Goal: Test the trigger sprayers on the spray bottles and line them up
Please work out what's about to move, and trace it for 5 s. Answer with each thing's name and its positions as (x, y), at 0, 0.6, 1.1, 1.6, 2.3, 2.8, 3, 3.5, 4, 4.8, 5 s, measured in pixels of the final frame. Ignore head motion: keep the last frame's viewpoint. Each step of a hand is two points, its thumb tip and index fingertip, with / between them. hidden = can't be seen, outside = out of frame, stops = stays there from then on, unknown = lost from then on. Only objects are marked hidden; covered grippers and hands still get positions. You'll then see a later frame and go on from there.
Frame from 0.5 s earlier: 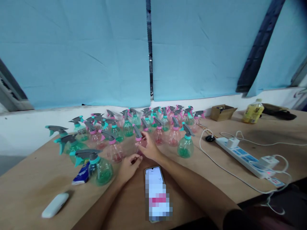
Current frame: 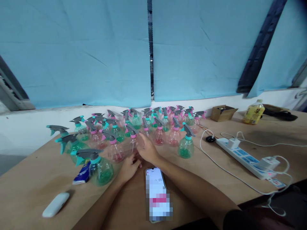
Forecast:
pink spray bottle: (147, 131) (147, 135) (149, 144) (150, 147) (151, 149) (151, 150) (152, 150) (152, 151) (153, 151) (146, 139) (145, 137)
left hand: (141, 158)/(143, 155) (141, 156)/(138, 148) (141, 157)/(138, 148) (141, 156)/(141, 151) (142, 157)/(142, 158) (142, 158)/(143, 160) (141, 158)/(141, 162) (141, 157)/(139, 166) stops
right hand: (138, 143)/(137, 133) (144, 136)/(143, 126) (147, 136)/(153, 128) (144, 137)/(146, 136) (146, 141)/(142, 140) (146, 140)/(140, 136) (147, 141)/(141, 137) (147, 141)/(141, 139) (147, 142)/(142, 141) (146, 140)/(148, 129) (145, 139)/(146, 128)

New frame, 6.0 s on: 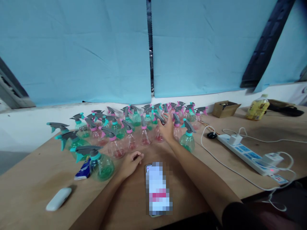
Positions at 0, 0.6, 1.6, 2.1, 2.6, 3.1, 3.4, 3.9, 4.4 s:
pink spray bottle: (160, 131) (159, 142) (152, 148) (152, 149) (151, 149) (152, 145) (158, 138) (158, 134) (157, 132)
right hand: (159, 120)/(163, 113) (155, 133)/(149, 131) (147, 140)/(142, 141) (147, 140)/(142, 139) (147, 139)/(141, 138) (148, 136)/(145, 131) (158, 128)/(160, 124) (156, 127)/(159, 121) (156, 128)/(162, 119)

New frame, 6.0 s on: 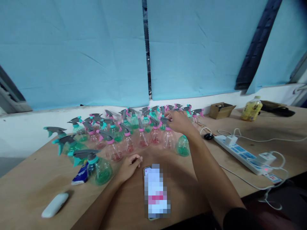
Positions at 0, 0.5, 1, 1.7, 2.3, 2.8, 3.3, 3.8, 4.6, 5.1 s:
pink spray bottle: (168, 135) (151, 148) (150, 146) (150, 148) (152, 149) (152, 148) (151, 147) (152, 147) (165, 137) (167, 132)
right hand: (169, 122)/(165, 117) (151, 133)/(146, 130) (148, 132)/(144, 127) (143, 139)/(138, 138) (145, 139)/(141, 138) (146, 140)/(142, 139) (146, 139)/(141, 137) (145, 138)/(141, 134) (162, 138)/(168, 126) (165, 135)/(171, 123)

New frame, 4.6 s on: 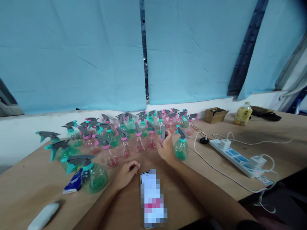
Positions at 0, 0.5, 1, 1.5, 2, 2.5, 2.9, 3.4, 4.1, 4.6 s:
green spray bottle: (181, 148) (181, 148) (181, 148) (180, 147) (161, 149) (152, 152) (149, 153) stops
right hand: (160, 143)/(165, 131) (162, 140)/(168, 128) (158, 140)/(166, 125) (179, 128)/(181, 119) (154, 142)/(152, 136) (149, 141)/(147, 136) (146, 144)/(142, 141) (145, 145)/(140, 143) stops

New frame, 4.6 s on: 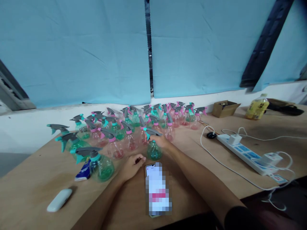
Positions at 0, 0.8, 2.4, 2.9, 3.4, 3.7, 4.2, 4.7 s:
green spray bottle: (154, 148) (155, 148) (188, 137) stops
green spray bottle: (102, 166) (102, 166) (102, 166) (111, 166) (119, 166) (131, 159) (148, 148) (158, 149)
left hand: (145, 158)/(143, 165) (145, 159)/(143, 165) (117, 184)/(118, 184) unknown
right hand: (150, 138)/(145, 138) (151, 138)/(149, 138) (194, 122)/(199, 114) (176, 136)/(171, 134) (168, 144)/(164, 144) (156, 150)/(152, 144) (145, 141)/(143, 132) (151, 140)/(145, 137)

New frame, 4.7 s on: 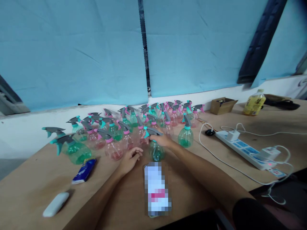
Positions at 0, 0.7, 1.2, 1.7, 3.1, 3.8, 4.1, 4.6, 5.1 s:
green spray bottle: (156, 148) (157, 146) (157, 147) (156, 148) (138, 153) (113, 169) (100, 173) (93, 173) (92, 172)
left hand: (140, 153)/(143, 151) (141, 155)/(143, 155) (140, 155)/(143, 155) (140, 155)/(143, 155) (140, 158)/(136, 147) (118, 174)/(108, 161) (102, 180)/(89, 170) (87, 187)/(88, 179) (112, 201)/(115, 194)
right hand: (149, 139)/(143, 136) (152, 137)/(145, 135) (152, 138)/(146, 138) (151, 138)/(145, 139) (138, 148)/(134, 142) (128, 150)/(121, 151) (107, 141)/(105, 138) (99, 144)/(104, 143) (106, 136)/(107, 135)

